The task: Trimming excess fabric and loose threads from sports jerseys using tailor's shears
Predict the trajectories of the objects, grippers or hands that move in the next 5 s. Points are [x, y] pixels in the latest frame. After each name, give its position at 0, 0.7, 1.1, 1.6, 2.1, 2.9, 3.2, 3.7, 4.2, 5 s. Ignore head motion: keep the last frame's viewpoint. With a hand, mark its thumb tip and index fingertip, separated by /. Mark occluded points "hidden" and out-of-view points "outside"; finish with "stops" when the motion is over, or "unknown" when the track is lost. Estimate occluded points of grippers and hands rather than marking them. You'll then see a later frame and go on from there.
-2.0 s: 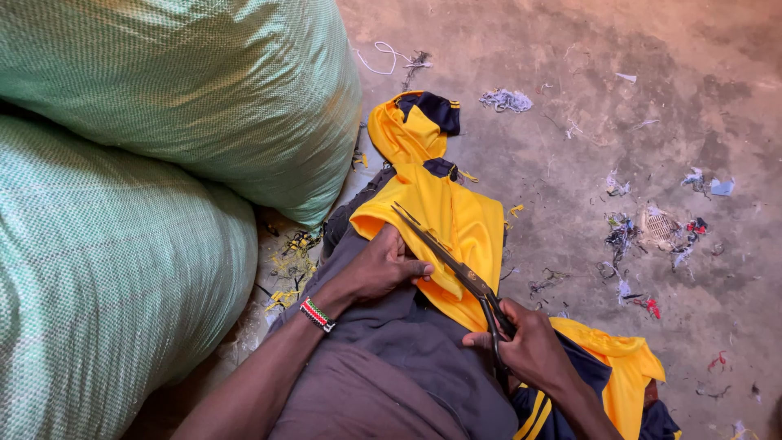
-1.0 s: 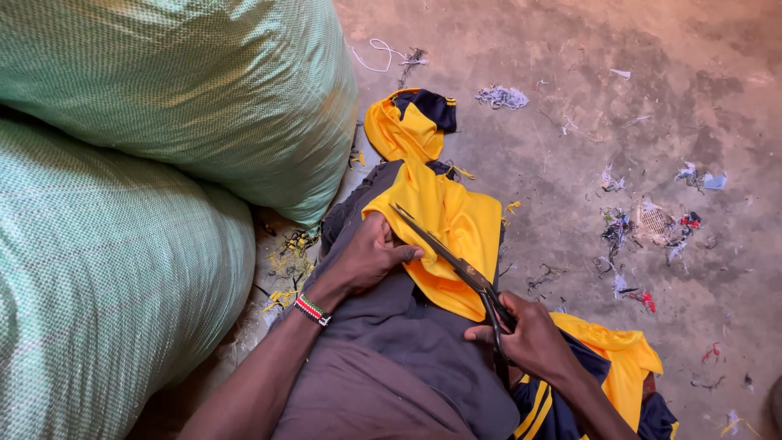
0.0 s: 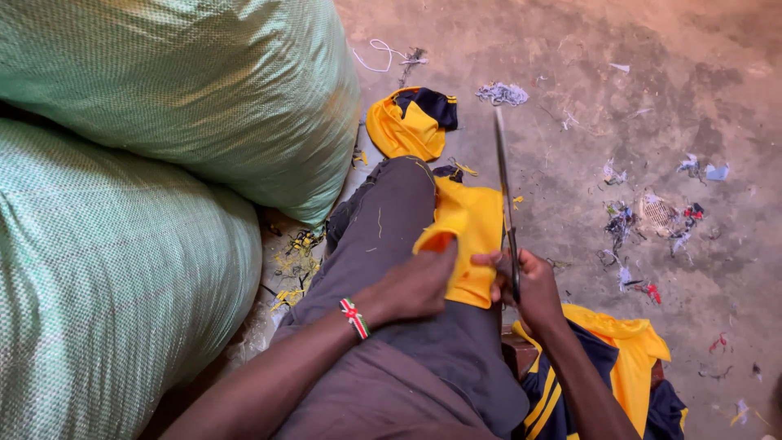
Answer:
black-handled tailor's shears: [508, 218] [653, 177] [728, 239] [551, 305] [502, 289] [466, 274] [465, 260] [467, 248] [477, 243] [477, 251]
yellow and navy sports jersey: [467, 232] [536, 256] [552, 267] [428, 243] [423, 236] [402, 241] [414, 234] [429, 226] [442, 224] [447, 232]
left hand: [440, 295]/[453, 257] [454, 250]/[456, 213] [454, 173]/[463, 157] [315, 261]/[330, 247] [362, 248]/[365, 248] [285, 247]/[287, 233] [287, 266]/[288, 271] [333, 234]/[316, 254] [275, 248]/[284, 238] [357, 223]/[369, 211]
right hand: [490, 250]/[498, 267] [611, 246]/[621, 246] [669, 315]/[685, 317] [543, 370]/[567, 355] [511, 362]/[549, 355] [507, 339]/[527, 332] [462, 331]/[503, 319] [474, 315]/[486, 313] [477, 307]/[490, 309] [472, 317]/[485, 315]

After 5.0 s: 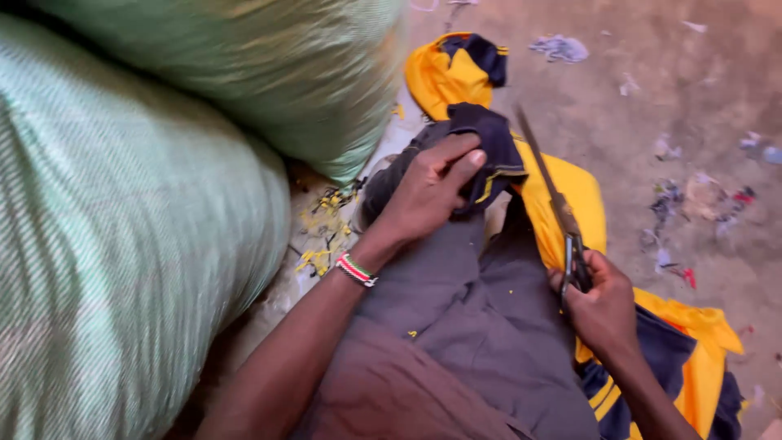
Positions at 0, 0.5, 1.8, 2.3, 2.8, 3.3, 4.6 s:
black-handled tailor's shears: [563, 213] [574, 209] [556, 238] [508, 222] [568, 237] [552, 242] [561, 233]
left hand: [476, 163]/[478, 154] [419, 170]/[424, 163] [435, 200]/[432, 198] [424, 207]/[434, 202] [427, 213]/[435, 201] [417, 202]/[419, 208] [416, 199]/[422, 203]
right hand: [551, 279]/[563, 278] [564, 278]/[572, 276] [580, 304]/[642, 288] [562, 279]/[584, 259] [594, 312]/[649, 308] [605, 317]/[639, 287] [624, 309]/[643, 272]

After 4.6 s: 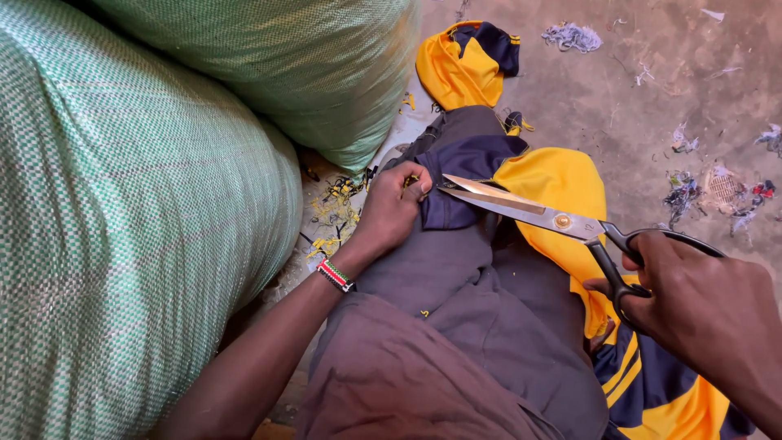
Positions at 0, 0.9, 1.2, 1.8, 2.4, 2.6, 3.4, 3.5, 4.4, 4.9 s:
black-handled tailor's shears: [562, 221] [507, 170] [418, 137] [438, 140] [538, 89] [525, 98] [503, 119] [503, 118] [549, 226] [542, 214]
yellow and navy sports jersey: [532, 186] [536, 180] [536, 180] [536, 180] [518, 197] [513, 187] [554, 191] [556, 191] [526, 187] [529, 184]
left hand: [419, 190]/[425, 194] [352, 188]/[353, 179] [318, 182]/[298, 159] [375, 165]/[369, 148] [481, 152]/[502, 115] [480, 152]/[503, 122] [450, 185]/[448, 173] [445, 183]/[447, 176] [440, 158]/[441, 162] [441, 158]/[441, 158]
right hand: [627, 294]/[645, 256] [516, 245]/[553, 237] [430, 208]/[464, 191] [441, 210]/[467, 199] [504, 175]/[529, 172] [503, 174]/[524, 176] [484, 175]/[494, 181] [483, 175]/[493, 181] [556, 303]/[596, 291] [561, 288]/[595, 274]

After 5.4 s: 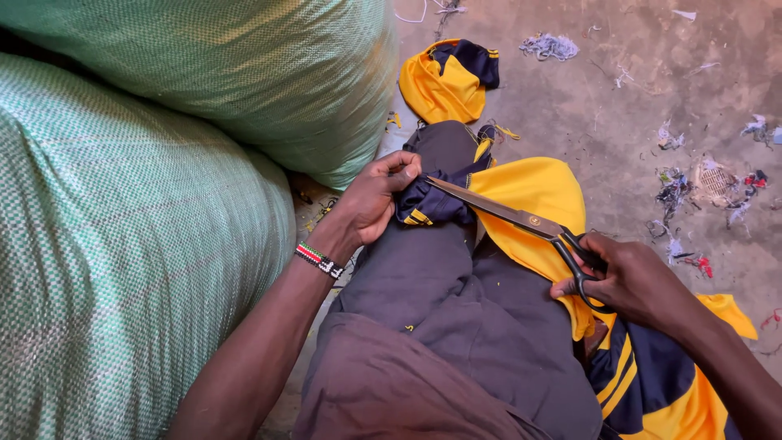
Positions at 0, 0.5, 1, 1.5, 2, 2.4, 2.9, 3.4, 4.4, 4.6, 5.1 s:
black-handled tailor's shears: [534, 222] [534, 224] [523, 217] [516, 160] [495, 104] [509, 165] [530, 211] [533, 207] [509, 211] [514, 212] [525, 237]
yellow and navy sports jersey: [513, 196] [516, 195] [516, 195] [507, 202] [542, 188] [496, 172] [530, 193] [533, 181] [516, 181] [516, 182] [516, 191]
left hand: [418, 171]/[418, 169] [416, 165]/[417, 166] [413, 168]/[413, 168] [343, 179]/[320, 138] [424, 187]/[435, 194] [474, 183]/[426, 113] [480, 182]/[471, 112] [487, 187]/[473, 91] [471, 198]/[461, 109] [473, 194]/[468, 117] [479, 212]/[481, 175]
right hand: [557, 299]/[598, 275] [554, 297]/[587, 282] [561, 283]/[592, 273] [518, 236]/[546, 228] [453, 185]/[478, 180] [487, 235]/[507, 226] [517, 288]/[548, 282] [509, 292]/[557, 280] [494, 297]/[538, 284] [502, 291]/[543, 288] [504, 323]/[555, 300]

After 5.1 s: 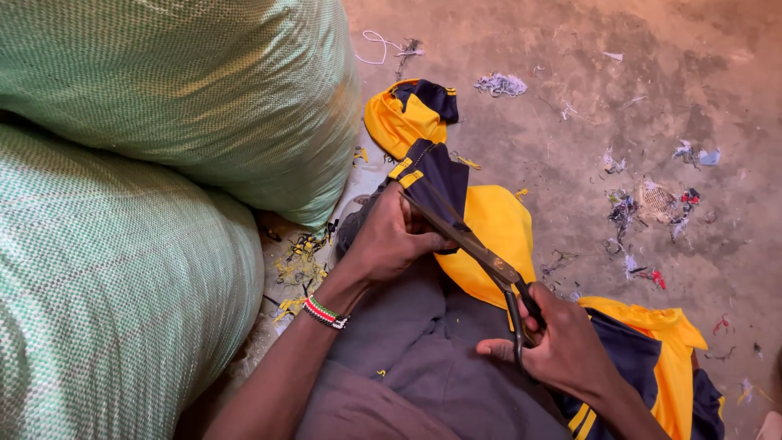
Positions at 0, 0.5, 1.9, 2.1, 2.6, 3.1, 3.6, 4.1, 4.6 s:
black-handled tailor's shears: [496, 265] [498, 267] [499, 277] [499, 278] [502, 267] [537, 256] [665, 203] [616, 210] [570, 217]
yellow and navy sports jersey: [483, 222] [485, 222] [493, 227] [496, 227] [501, 227] [487, 193] [554, 258] [657, 270] [498, 245]
left hand: [447, 247]/[447, 211] [452, 251]/[454, 203] [451, 252]/[447, 210] [450, 256]/[447, 211] [456, 261]/[455, 213] [444, 167]/[445, 100] [524, 272]/[544, 261] [502, 231]/[504, 210] [335, 144]/[308, 169]
right hand: [480, 355]/[528, 327] [488, 347]/[538, 338] [484, 364]/[533, 347] [491, 357]/[538, 351] [492, 343]/[539, 335] [520, 318]/[542, 323] [566, 320]/[571, 288] [590, 352]/[597, 328] [545, 310]/[553, 289]

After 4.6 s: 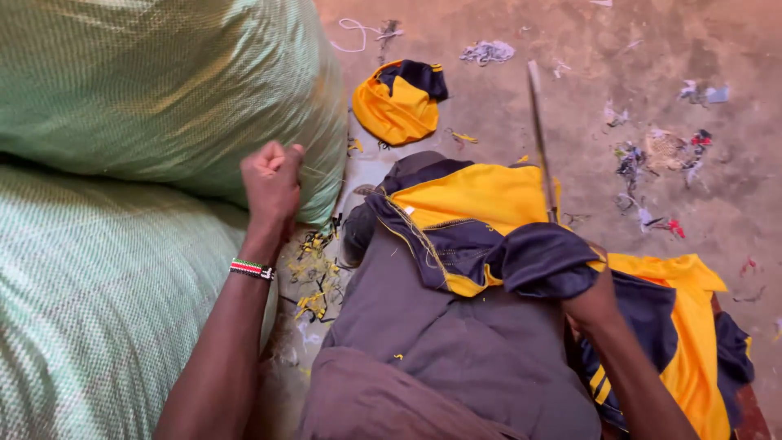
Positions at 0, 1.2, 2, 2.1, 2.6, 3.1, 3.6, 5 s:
black-handled tailor's shears: [546, 183] [485, 191] [482, 187] [481, 186] [484, 193] [525, 190] [507, 206] [477, 274]
yellow and navy sports jersey: [483, 222] [449, 229] [437, 225] [436, 224] [443, 225] [440, 230] [441, 228] [433, 238]
left hand: [299, 149]/[276, 179] [388, 248]/[390, 254] [268, 201]/[275, 201] [255, 188]/[262, 191] [364, 215]/[363, 200] [344, 225]/[349, 228] [363, 224]/[359, 213] [341, 256]/[343, 253]
right hand: [535, 280]/[540, 258] [493, 268]/[499, 249] [491, 263]/[496, 248] [489, 264]/[493, 247] [491, 263]/[499, 249] [565, 261]/[586, 247] [533, 279]/[561, 271] [538, 315]/[542, 330]

